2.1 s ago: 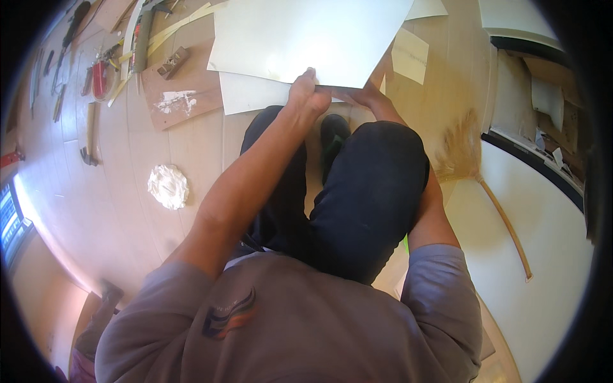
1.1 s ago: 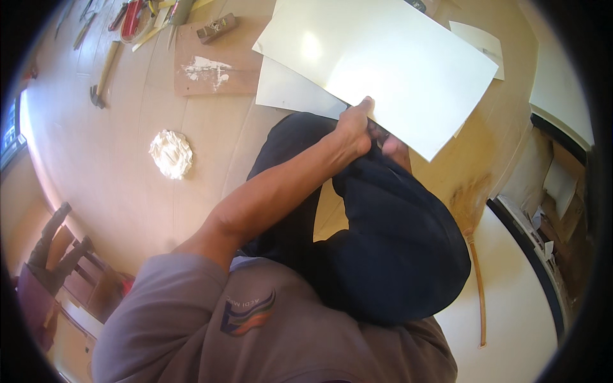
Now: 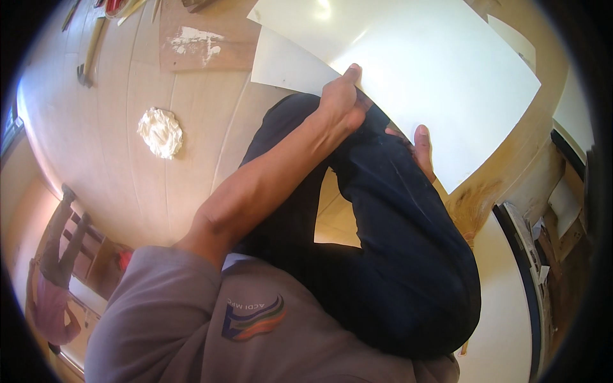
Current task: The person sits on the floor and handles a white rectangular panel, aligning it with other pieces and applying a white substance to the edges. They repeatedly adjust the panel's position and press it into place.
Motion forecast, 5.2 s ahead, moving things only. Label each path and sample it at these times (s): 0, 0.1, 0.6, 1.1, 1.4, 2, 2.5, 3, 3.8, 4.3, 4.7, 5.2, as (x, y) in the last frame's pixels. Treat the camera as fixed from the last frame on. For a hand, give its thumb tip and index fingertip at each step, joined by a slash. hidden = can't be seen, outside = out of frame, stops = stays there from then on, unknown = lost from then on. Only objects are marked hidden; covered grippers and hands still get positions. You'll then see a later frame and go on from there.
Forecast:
white laminate sheet with yellow back: (412, 62) (411, 59) (409, 59) (408, 59) (409, 58) (409, 55) (401, 48) (409, 33) (406, 24) (404, 22) (411, 19) (421, 25)
left hand: (354, 66)/(362, 68) (354, 66)/(361, 67) (353, 65)/(360, 65) (352, 64)/(358, 65) (351, 62)/(359, 62) (353, 60)/(358, 60) (350, 57)/(354, 57) (361, 58)/(380, 60) (367, 57)/(376, 55) (364, 50)/(373, 48) (355, 51)/(365, 48) (349, 46)/(363, 46)
right hand: (423, 125)/(385, 132) (423, 125)/(385, 134) (426, 125)/(387, 137) (428, 127)/(389, 141) (429, 127)/(392, 141) (438, 129)/(405, 126) (437, 129)/(411, 120) (426, 129)/(418, 113) (495, 86)/(487, 78) (501, 79)/(493, 70) (504, 90)/(495, 78) (518, 94)/(506, 76)

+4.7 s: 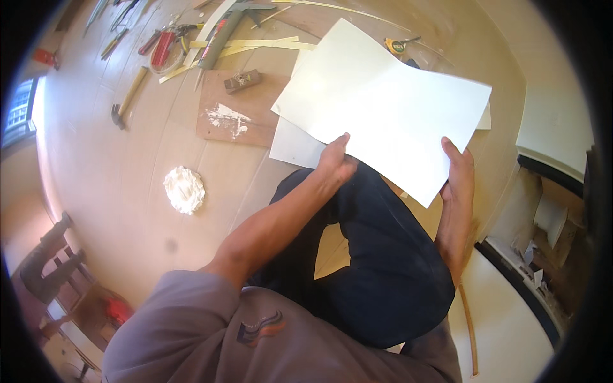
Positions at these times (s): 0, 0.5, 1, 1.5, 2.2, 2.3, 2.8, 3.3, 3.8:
white laminate sheet with yellow back: (381, 107) (387, 112) (381, 116) (381, 120) (427, 101) (424, 98) (393, 106) (368, 89) (364, 90)
brown plywood panel: hidden hidden hidden hidden (442, 153) (442, 153) (402, 131) (392, 126) (390, 126)
left hand: (346, 135)/(352, 132) (342, 132)/(351, 130) (343, 135)/(352, 133) (345, 142)/(359, 139) (451, 128)/(388, 116) (437, 120)/(385, 110) (399, 110)/(358, 102) (370, 79)/(333, 65) (364, 74)/(341, 46)
right hand: (443, 139)/(440, 133) (445, 138)/(440, 130) (441, 140)/(438, 133) (434, 148)/(432, 138) (384, 144)/(384, 129) (377, 141)/(377, 125) (374, 85)/(399, 66) (372, 84)/(394, 66) (378, 89)/(397, 70)

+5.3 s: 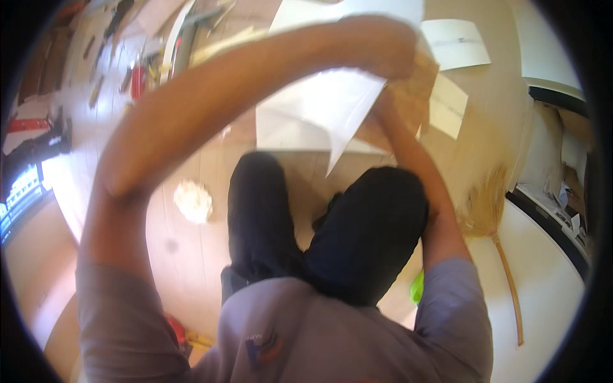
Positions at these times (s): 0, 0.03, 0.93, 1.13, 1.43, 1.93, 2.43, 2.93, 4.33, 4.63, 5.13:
white laminate sheet with yellow back: (347, 96) (349, 85) (324, 53) (327, 60) (319, 81) (323, 101) (330, 110) (329, 95) (311, 118) (310, 113) (313, 118)
brown plywood panel: (402, 101) (402, 97) (380, 81) (375, 78) (360, 68) (346, 79) (420, 42) (487, 46) (422, 30) (437, 28) (448, 43)
left hand: (395, 69)/(384, 63) (400, 74)/(384, 66) (323, 9)/(292, 20) (324, 3)/(297, 23) (304, 43)/(290, 66) (321, 52)/(314, 64) (273, 29)/(278, 44) (281, 126)/(282, 114) (281, 189)/(283, 197) (382, 128)/(369, 111) (400, 107)/(398, 83)
right hand: (357, 96)/(364, 66) (356, 97)/(364, 66) (355, 95)/(364, 62) (362, 90)/(365, 60) (383, 74)/(396, 52) (385, 77)/(402, 81) (475, 10)/(485, 22) (522, 11)/(542, 39) (496, 6)/(512, 9) (493, 16)/(514, 30) (485, 5)/(512, 23)

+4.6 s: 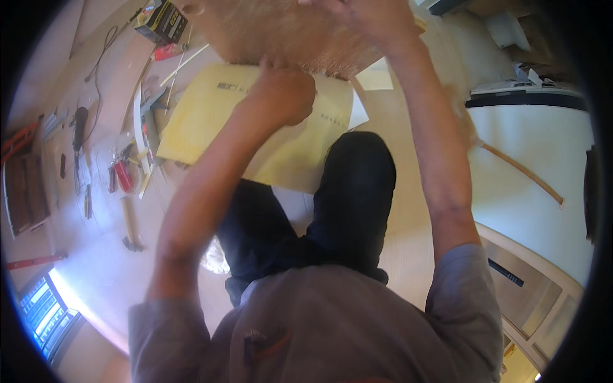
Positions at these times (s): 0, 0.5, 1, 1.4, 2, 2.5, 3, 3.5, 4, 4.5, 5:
white laminate sheet with yellow back: (263, 124) (272, 134) (263, 136) (276, 141) (275, 140) (275, 131) (267, 129) (269, 124) (269, 124) (263, 126) (263, 134)
brown plywood panel: (292, 29) (303, 32) (288, 40) (294, 47) (295, 41) (308, 18) (280, 33) (288, 33) (284, 32) (280, 34) (288, 32)
left hand: (312, 106)/(300, 102) (325, 90)/(315, 77) (304, 86)/(295, 73) (312, 94)/(301, 76) (312, 99)/(304, 79) (319, 106)/(320, 85) (320, 134)/(319, 108) (314, 130)/(307, 108) (313, 159)/(306, 125) (297, 165)/(303, 143) (289, 178)/(293, 157)
right hand: outside outside (290, 2)/outside (299, 1)/outside outside outside outside (323, 1)/outside outside (329, 5)/outside outside

